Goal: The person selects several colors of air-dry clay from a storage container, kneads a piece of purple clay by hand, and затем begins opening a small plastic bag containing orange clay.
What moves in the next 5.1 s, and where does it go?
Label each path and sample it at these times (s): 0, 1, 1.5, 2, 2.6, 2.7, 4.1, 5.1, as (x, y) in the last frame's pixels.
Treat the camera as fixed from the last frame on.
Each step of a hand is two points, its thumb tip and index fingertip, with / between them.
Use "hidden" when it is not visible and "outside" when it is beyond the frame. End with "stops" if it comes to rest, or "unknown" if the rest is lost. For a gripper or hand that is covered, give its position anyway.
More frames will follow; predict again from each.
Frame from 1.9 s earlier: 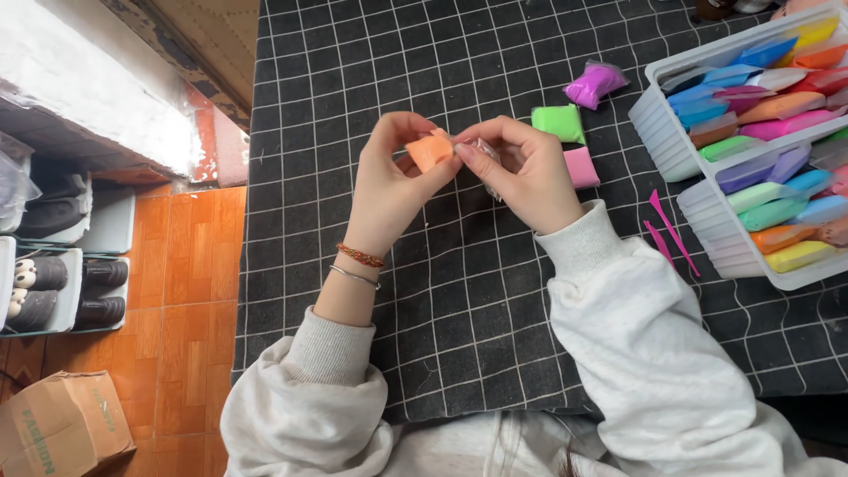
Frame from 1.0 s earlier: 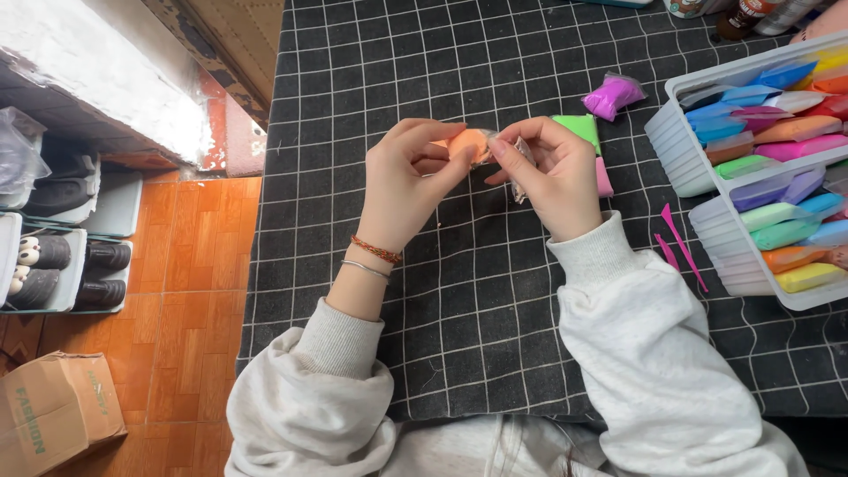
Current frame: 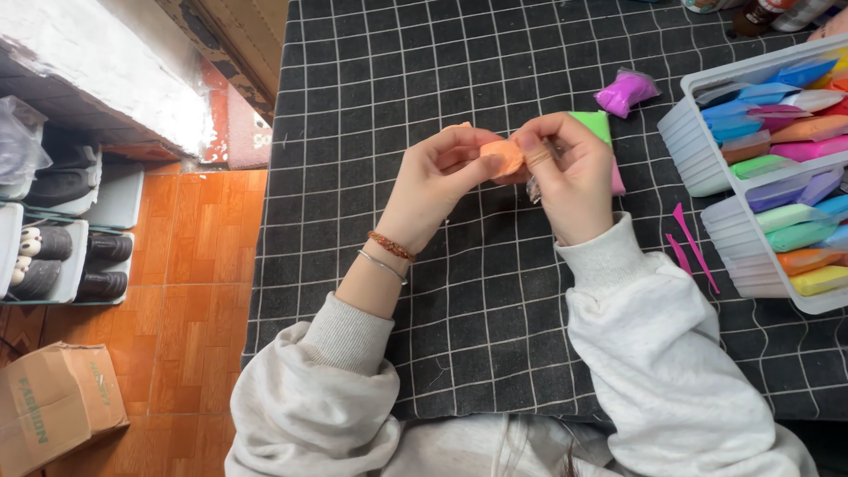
orange clay piece: (502, 158) (484, 166) (473, 165) (472, 184) (494, 181) (492, 181) (462, 132) (462, 132)
clear plastic clay wrapper: (533, 175) (520, 167) (522, 152) (528, 162) (531, 165) (530, 166) (572, 134) (506, 177)
left hand: (507, 157)/(500, 136) (509, 151)/(505, 135) (488, 141)/(509, 128) (497, 158)/(525, 134) (503, 155)/(534, 137) (501, 154)/(524, 139) (494, 135)/(459, 69) (508, 152)/(517, 144)
right hand: (522, 127)/(520, 137) (519, 132)/(518, 146) (532, 128)/(530, 138) (541, 125)/(538, 136) (543, 124)/(544, 136) (539, 126)/(542, 137) (598, 94)/(600, 107) (532, 129)/(529, 117)

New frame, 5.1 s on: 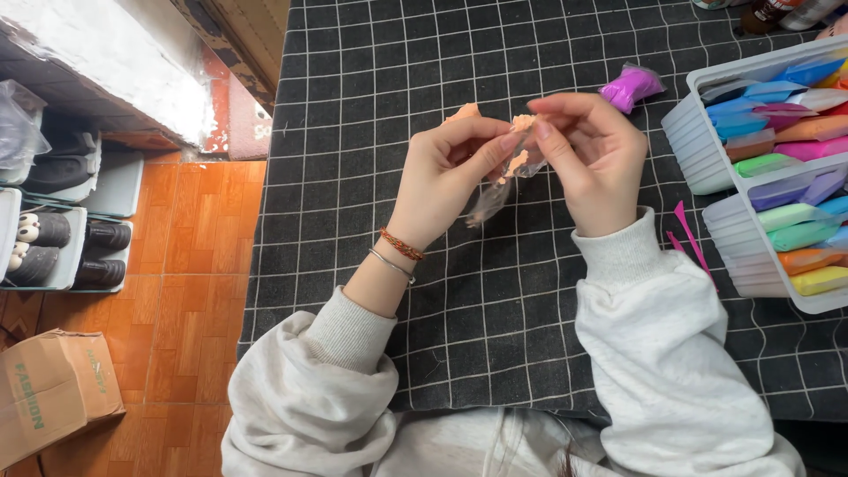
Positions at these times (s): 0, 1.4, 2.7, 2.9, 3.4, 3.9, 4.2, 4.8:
clear plastic clay wrapper: (509, 170) (494, 181) (477, 122) (480, 121) (485, 121) (479, 114) (480, 119) (416, 105)
left hand: (512, 143)/(521, 136) (479, 165)/(487, 183) (470, 120)/(465, 111) (476, 117)/(468, 113) (481, 117)/(468, 111) (475, 116)/(452, 111) (480, 116)/(457, 115) (399, 100)/(391, 95)
right hand: (536, 121)/(534, 109) (501, 155)/(502, 147) (475, 136)/(489, 115) (478, 131)/(497, 108) (502, 119)/(510, 113) (504, 127)/(505, 119) (493, 133)/(502, 116) (477, 116)/(481, 115)

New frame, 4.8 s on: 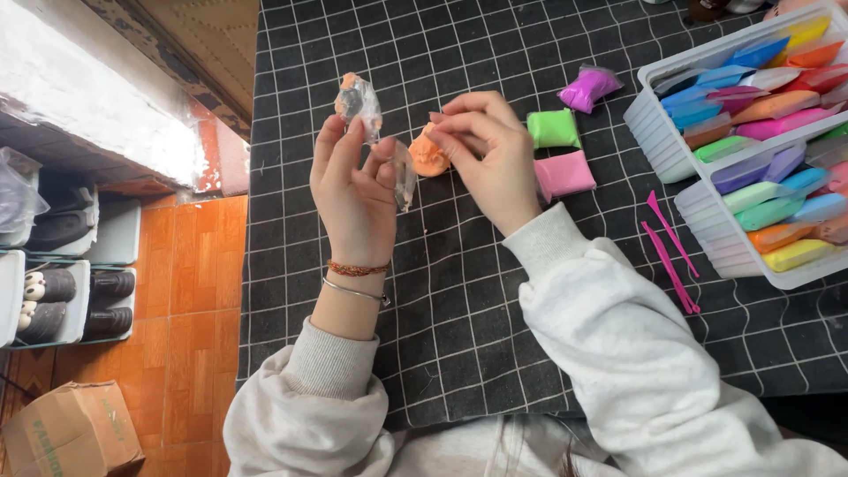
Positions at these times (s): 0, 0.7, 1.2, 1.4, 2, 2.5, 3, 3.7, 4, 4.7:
clear plastic clay wrapper: (370, 126) (399, 139) (437, 179) (442, 176) (434, 181) (430, 163) (410, 183) (435, 173) (436, 190) (396, 181)
left hand: (352, 123)/(346, 119) (394, 122)/(396, 100) (451, 148)/(445, 137) (452, 156)/(452, 143) (434, 161)/(442, 152) (430, 149)/(434, 142) (416, 157)/(428, 159) (438, 154)/(439, 160) (446, 166)/(447, 178) (402, 158)/(414, 158)
right hand: (430, 129)/(434, 127) (456, 139)/(434, 132) (431, 148)/(438, 118) (446, 142)/(447, 132) (450, 153)/(451, 148) (464, 133)/(460, 125) (476, 146)/(476, 133) (463, 155)/(465, 144) (447, 158)/(451, 132) (496, 124)/(497, 115)

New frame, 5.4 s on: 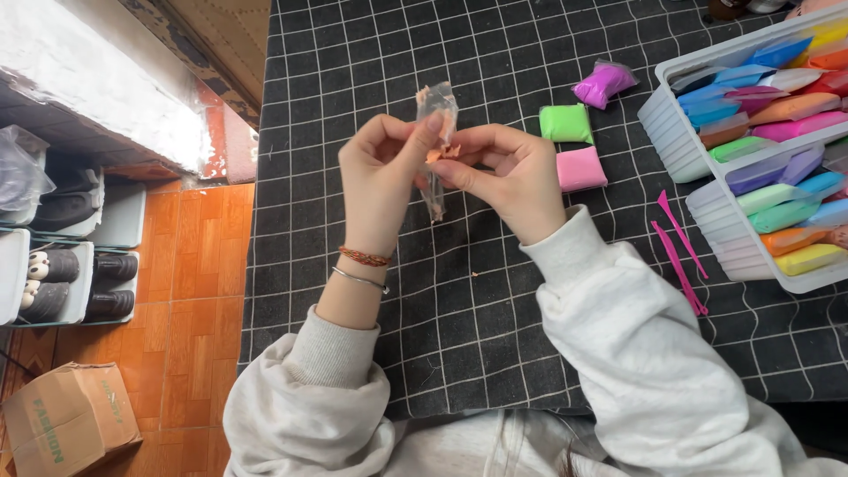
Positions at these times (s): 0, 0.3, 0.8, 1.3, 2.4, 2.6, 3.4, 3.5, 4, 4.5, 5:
clear plastic clay wrapper: (437, 133) (443, 134) (378, 115) (388, 112) (408, 118) (392, 114) (410, 110) (403, 107) (429, 113) (444, 129) (427, 124)
left hand: (438, 118)/(430, 135) (443, 115)/(435, 140) (363, 96)/(365, 125) (377, 98)/(376, 133) (404, 103)/(413, 134) (383, 102)/(397, 133) (406, 111)/(401, 140) (395, 110)/(394, 132) (422, 114)/(424, 107) (447, 129)/(442, 130) (423, 126)/(429, 117)
right hand: (431, 168)/(442, 139) (451, 144)/(453, 139) (461, 102)/(460, 96) (425, 124)/(425, 119) (418, 135)/(424, 132) (432, 120)/(436, 124) (422, 137)/(421, 142) (425, 143)/(422, 147) (468, 97)/(472, 91) (469, 113)/(499, 121) (455, 116)/(451, 112)

